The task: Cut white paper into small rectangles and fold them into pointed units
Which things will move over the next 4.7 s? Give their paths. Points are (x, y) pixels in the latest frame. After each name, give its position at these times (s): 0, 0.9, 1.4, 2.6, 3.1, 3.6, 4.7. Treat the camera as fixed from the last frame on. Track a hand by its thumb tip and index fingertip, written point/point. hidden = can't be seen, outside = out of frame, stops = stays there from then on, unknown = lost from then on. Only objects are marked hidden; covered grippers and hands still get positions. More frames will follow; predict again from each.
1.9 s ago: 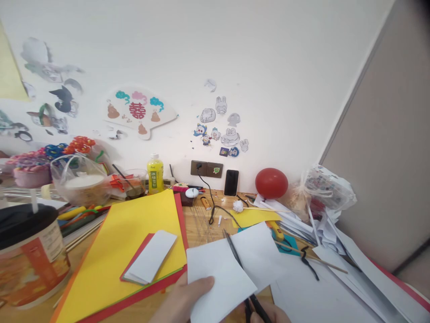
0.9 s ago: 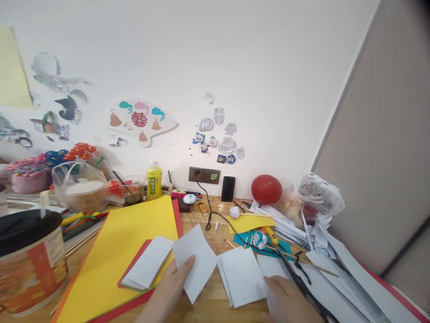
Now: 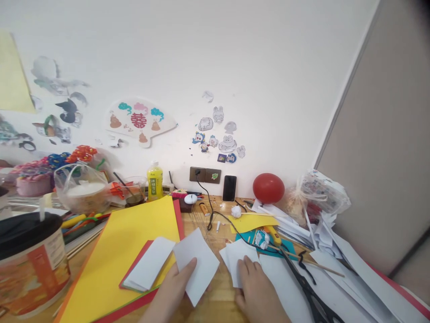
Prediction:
white paper sheets: (197, 265) (214, 279) (222, 288) (224, 294) (235, 306) (235, 307) (227, 305)
left hand: (201, 253)/(200, 264) (216, 278)/(218, 274) (222, 304)/(218, 268) unknown
right hand: (247, 287)/(237, 264) (239, 288)/(231, 262) (245, 298)/(236, 274) (236, 300)/(227, 283) (237, 302)/(232, 297) (237, 293)/(231, 287) (228, 295)/(225, 279)

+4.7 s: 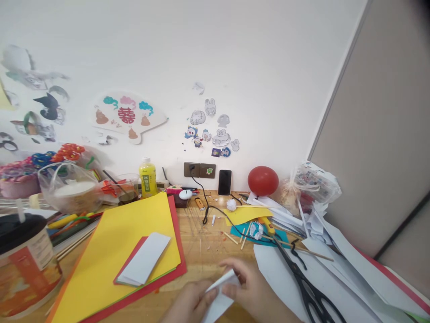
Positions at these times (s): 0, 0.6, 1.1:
white paper sheets: (220, 294) (221, 305) (223, 291)
left hand: (224, 287)/(220, 308) (224, 287)/(217, 310) (218, 274)/(211, 298)
right hand: (221, 285)/(219, 270) (219, 280)/(227, 293) (230, 256)/(238, 272)

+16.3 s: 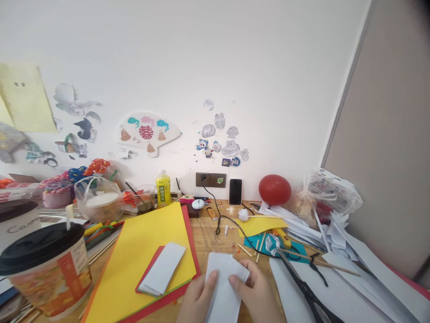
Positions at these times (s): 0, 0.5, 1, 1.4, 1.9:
white paper sheets: (224, 285) (225, 283) (226, 285) (226, 290) (228, 277)
left hand: (220, 269)/(221, 291) (218, 266)/(219, 288) (227, 281)/(234, 286) (239, 306)/(238, 294) (214, 287)/(223, 276)
right hand: (228, 274)/(232, 271) (233, 271)/(235, 266) (235, 287)/(230, 263) (236, 289)/(229, 275) (240, 284)/(235, 268)

